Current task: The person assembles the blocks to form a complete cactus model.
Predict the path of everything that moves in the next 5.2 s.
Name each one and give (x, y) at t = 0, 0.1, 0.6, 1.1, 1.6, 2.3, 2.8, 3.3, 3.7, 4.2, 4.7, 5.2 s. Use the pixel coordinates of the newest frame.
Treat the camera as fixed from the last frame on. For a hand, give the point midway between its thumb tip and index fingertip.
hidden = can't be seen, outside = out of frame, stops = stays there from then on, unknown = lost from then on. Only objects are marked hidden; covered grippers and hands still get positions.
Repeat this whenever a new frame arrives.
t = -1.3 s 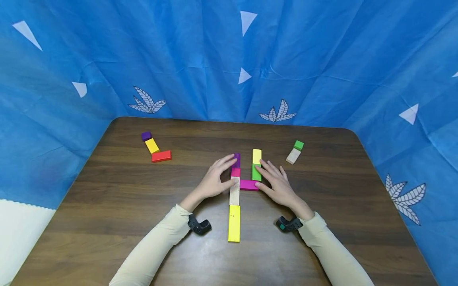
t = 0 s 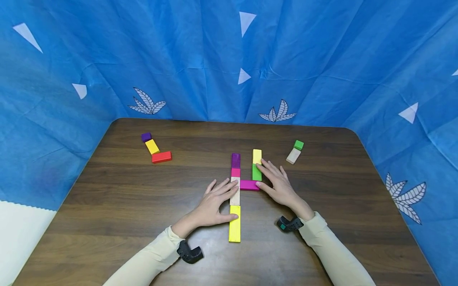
short natural wood block: (293, 156) (293, 156) (293, 156) (293, 156) (293, 156) (294, 155) (274, 142) (245, 137) (238, 143) (236, 146) stops
right hand: (256, 175) (258, 174) (293, 152) (299, 155) (298, 156) (298, 155) (279, 141) (248, 137) (240, 143) stops

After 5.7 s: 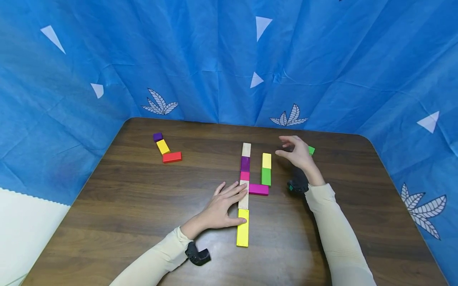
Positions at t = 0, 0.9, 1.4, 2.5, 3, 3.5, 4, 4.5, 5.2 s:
small green cube: (311, 150) (309, 150) (309, 150) (255, 131) (248, 137) stops
right hand: (279, 144) (315, 150) (315, 150) (257, 129) (250, 136) (250, 139) (250, 139) (257, 134) (270, 154)

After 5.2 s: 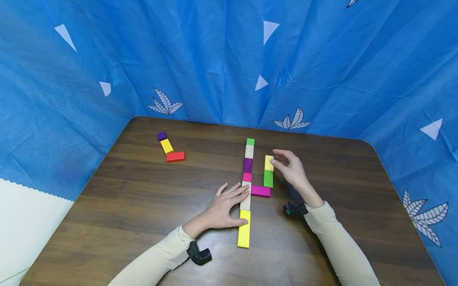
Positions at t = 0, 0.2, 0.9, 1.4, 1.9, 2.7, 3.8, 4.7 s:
red rectangular block: (175, 156) (175, 156) (175, 156) (175, 156) (175, 156) (175, 156) (177, 157) (224, 159)
right hand: (273, 156) (275, 164) (269, 181) (268, 182) unknown

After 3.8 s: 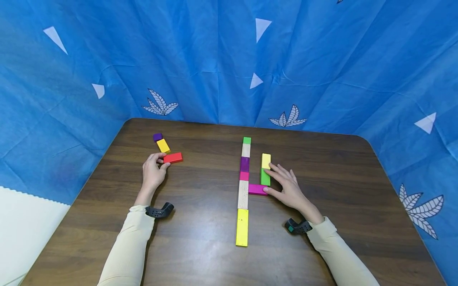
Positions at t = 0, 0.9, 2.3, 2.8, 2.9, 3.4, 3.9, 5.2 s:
red rectangular block: (172, 158) (220, 158) (231, 164) stops
short golden yellow block: (163, 146) (163, 146) (163, 146) (163, 146) (163, 146) (163, 146) (164, 147) (193, 145)
left hand: (165, 159) (214, 158) (226, 165) (222, 161) (215, 157) (160, 144) (158, 147) (189, 145)

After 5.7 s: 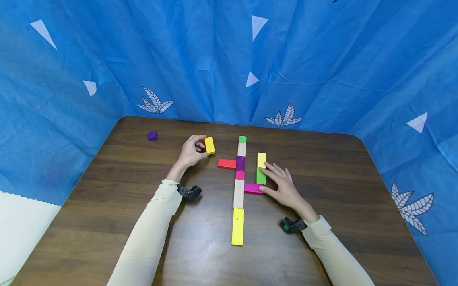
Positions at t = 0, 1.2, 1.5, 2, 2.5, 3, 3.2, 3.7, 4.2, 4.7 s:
short golden yellow block: (210, 145) (219, 151) stops
left hand: (205, 145) (214, 151) (215, 151) (215, 152) (216, 152) (216, 152) (216, 152) (175, 133) (146, 133) (146, 135)

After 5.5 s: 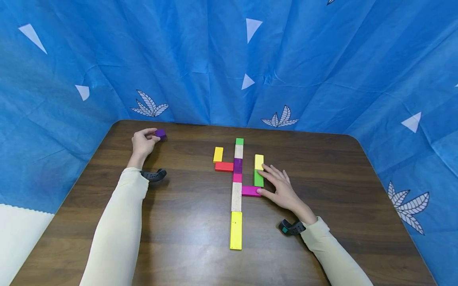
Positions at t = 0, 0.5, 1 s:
small dark purple cube: (161, 134) (199, 133) (214, 140)
left hand: (154, 133) (194, 133) (209, 139)

